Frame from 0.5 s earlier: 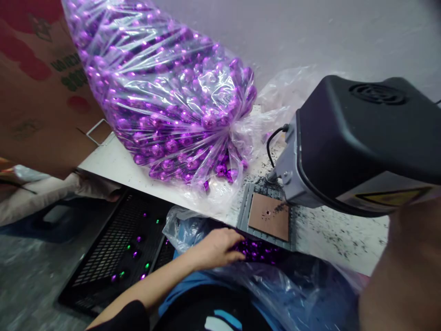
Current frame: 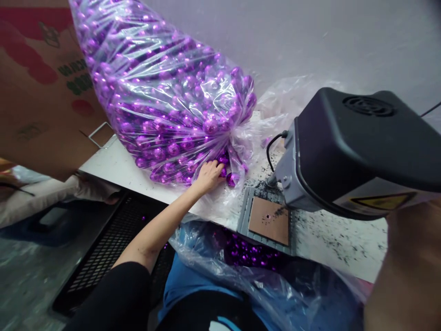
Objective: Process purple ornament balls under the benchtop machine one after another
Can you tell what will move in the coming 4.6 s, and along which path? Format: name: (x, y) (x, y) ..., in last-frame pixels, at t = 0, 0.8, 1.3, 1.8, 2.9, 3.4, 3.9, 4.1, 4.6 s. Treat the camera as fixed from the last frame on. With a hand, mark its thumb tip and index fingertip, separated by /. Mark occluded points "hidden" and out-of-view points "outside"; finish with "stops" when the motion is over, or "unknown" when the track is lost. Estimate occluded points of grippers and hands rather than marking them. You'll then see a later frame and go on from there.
purple ornament ball: (222, 170) (241, 206) (255, 215) (268, 211) (274, 218) stops
red-handled machine lever: hidden hidden hidden hidden hidden hidden (380, 253) (375, 252) (366, 251)
left hand: (215, 179)/(216, 167) (227, 194)/(243, 202) (249, 222)/(248, 204) (261, 219)/(260, 200) (271, 225)/(268, 207) (270, 225)/(268, 211) (273, 226)/(271, 211) stops

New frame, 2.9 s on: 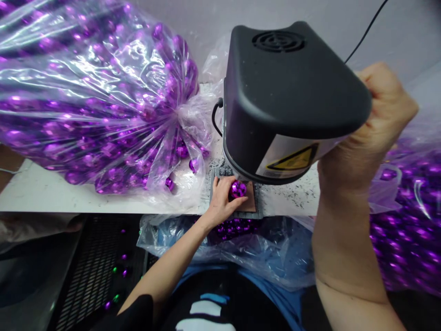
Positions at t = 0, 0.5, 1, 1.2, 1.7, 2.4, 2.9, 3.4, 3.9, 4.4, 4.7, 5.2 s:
purple ornament ball: hidden hidden hidden hidden hidden hidden hidden hidden (188, 168) (212, 193) (219, 193) (230, 188)
red-handled machine lever: hidden hidden (310, 202) (307, 202) (301, 203) hidden hidden hidden hidden hidden hidden hidden
left hand: (237, 198)/(232, 182) (236, 198)/(234, 185) (238, 198)/(235, 185) (238, 198)/(235, 186) (238, 199)/(236, 188) (234, 199)/(227, 184) (202, 237)/(199, 222) (195, 173)/(190, 165) (190, 174)/(181, 168) (198, 190)/(208, 187) (207, 189)/(214, 186) (228, 196)/(222, 180)
right hand: (340, 75)/(334, 112) (372, 131)/(323, 142) (302, 203)/(297, 201) (300, 201)/(290, 197) (294, 206)/(283, 198) (351, 128)/(320, 139) (332, 95)/(327, 120) (329, 91)/(325, 118) (335, 84)/(329, 119) (344, 73)/(328, 117) (346, 72)/(331, 117) (350, 70)/(332, 114)

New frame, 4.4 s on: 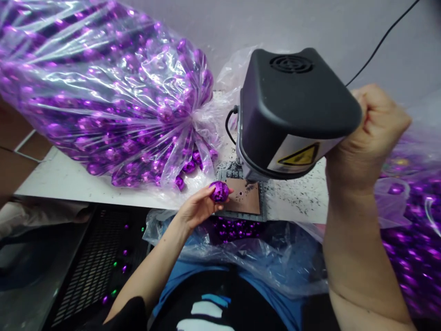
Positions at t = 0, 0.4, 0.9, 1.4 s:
purple ornament ball: (220, 192) (227, 193) (236, 189) (244, 191)
left hand: (207, 188)/(216, 186) (215, 188)/(222, 186) (235, 197)/(229, 182) (243, 200)/(239, 183)

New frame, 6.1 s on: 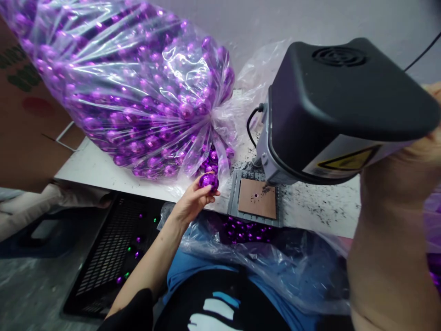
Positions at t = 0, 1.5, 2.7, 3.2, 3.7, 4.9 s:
purple ornament ball: (209, 182) (260, 194) (261, 195) (261, 194) (261, 193) hidden
red-handled machine lever: hidden (437, 120) hidden (336, 217) (383, 190) hidden
left hand: (204, 184)/(207, 177) (256, 199)/(253, 188) (257, 201)/(255, 194) (257, 200)/(256, 191) (258, 198)/(254, 186) (209, 186)/(198, 168)
right hand: (405, 89)/(390, 131) (413, 84)/(401, 128) unknown

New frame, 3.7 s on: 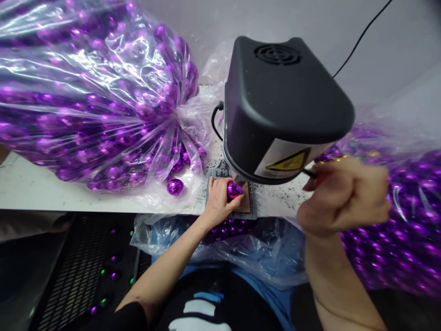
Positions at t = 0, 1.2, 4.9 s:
purple ornament ball: (175, 187) (177, 181) (234, 192)
left hand: (232, 195)/(227, 184) (181, 191)/(168, 174) (233, 198)/(227, 187)
right hand: (313, 178)/(299, 170) (332, 93)/(328, 129) unknown

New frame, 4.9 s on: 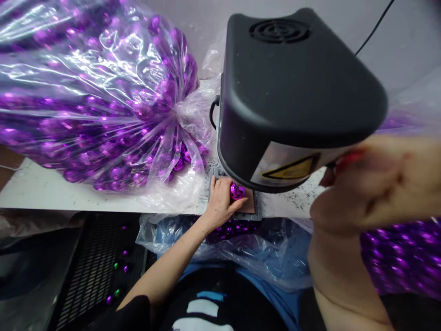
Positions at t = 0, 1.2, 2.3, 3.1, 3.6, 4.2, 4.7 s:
purple ornament ball: hidden (185, 171) (230, 190) (237, 190) stops
red-handled machine lever: hidden hidden (379, 107) (336, 185) (320, 197) (306, 208) (304, 209)
left hand: (237, 198)/(231, 186) (186, 180)/(176, 165) (228, 197)/(223, 181) (235, 198)/(231, 186) stops

